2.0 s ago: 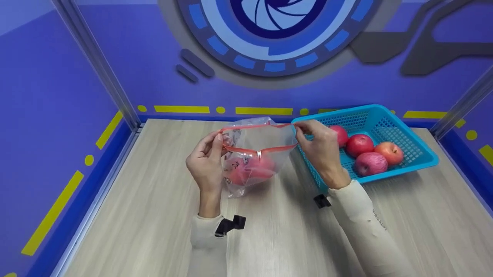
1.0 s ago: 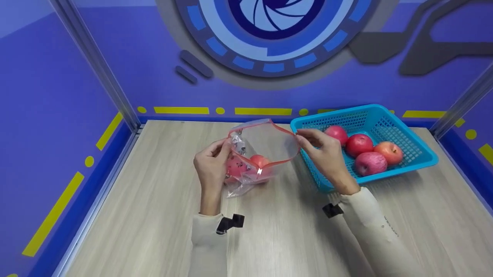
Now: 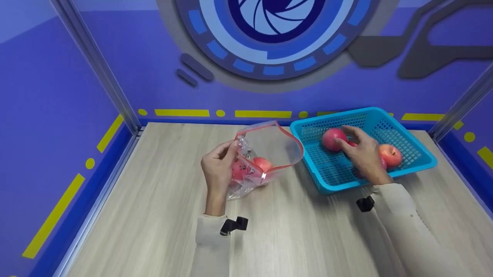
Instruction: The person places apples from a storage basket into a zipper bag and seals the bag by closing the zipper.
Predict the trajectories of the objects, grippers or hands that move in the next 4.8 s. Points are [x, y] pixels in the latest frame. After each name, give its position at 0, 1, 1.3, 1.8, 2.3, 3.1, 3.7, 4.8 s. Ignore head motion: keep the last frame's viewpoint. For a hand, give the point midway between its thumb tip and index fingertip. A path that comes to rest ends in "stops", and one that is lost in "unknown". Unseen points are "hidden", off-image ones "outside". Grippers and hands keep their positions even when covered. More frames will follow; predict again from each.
right hand: [341, 136] [336, 140] [337, 140] [337, 141] [336, 143] [336, 145] stops

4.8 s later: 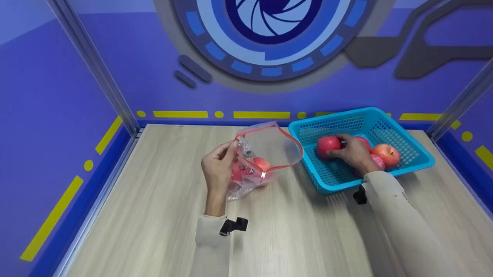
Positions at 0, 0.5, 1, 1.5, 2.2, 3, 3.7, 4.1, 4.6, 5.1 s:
clear zipper bag with red seal: [262, 158] [261, 157] [261, 157] [261, 158] [260, 157] [261, 157] [258, 157] [256, 157] [253, 157] [250, 158]
red apple: [329, 147] [329, 146] [327, 144] [326, 137] [321, 129] [306, 134] [291, 141] [280, 138] [271, 137] [262, 138]
right hand: [334, 147] [334, 147] [332, 144] [334, 138] [331, 131] [318, 136] [301, 144] [290, 140] [278, 139] [269, 140]

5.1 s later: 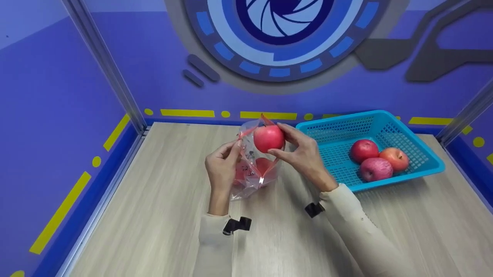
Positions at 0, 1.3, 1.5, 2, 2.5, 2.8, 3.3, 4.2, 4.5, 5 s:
red apple: [269, 138] [253, 150] stops
pink streaked apple: [376, 169] [376, 169] [376, 169] [376, 169] [376, 169] [376, 169] [376, 169] [376, 169] [376, 169] [386, 169]
right hand: [276, 141] [301, 139] [305, 139] [321, 137] [340, 138] [351, 139] [359, 141] [371, 152] [377, 159] [378, 164]

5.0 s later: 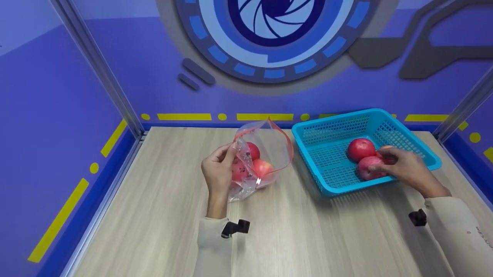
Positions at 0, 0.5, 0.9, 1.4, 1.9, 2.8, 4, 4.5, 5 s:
pink streaked apple: [371, 168] [368, 168] [367, 168] [366, 160] [355, 150] [322, 145] [286, 143] [279, 145] [257, 173]
right hand: [375, 162] [372, 168] [369, 168] [372, 160] [363, 151] [335, 146] [299, 144] [288, 147] [286, 150]

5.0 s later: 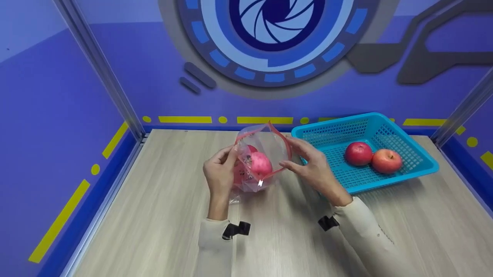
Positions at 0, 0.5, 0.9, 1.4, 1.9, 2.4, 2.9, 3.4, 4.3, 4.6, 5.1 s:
right hand: [285, 153] [290, 153] [302, 150] [322, 146] [345, 138] [358, 139] [363, 143] [362, 147] [358, 152] stops

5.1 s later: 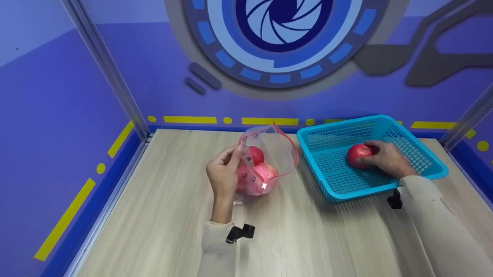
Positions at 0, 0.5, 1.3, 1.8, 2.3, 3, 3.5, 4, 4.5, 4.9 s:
dark red apple: [360, 155] [356, 148] [340, 143] [334, 143] [322, 144] [305, 147] [288, 147] [277, 145] [267, 146] [259, 153]
right hand: [362, 153] [360, 147] [347, 143] [343, 142] [334, 142] [316, 147] [296, 148] [284, 147] [272, 147] [269, 149]

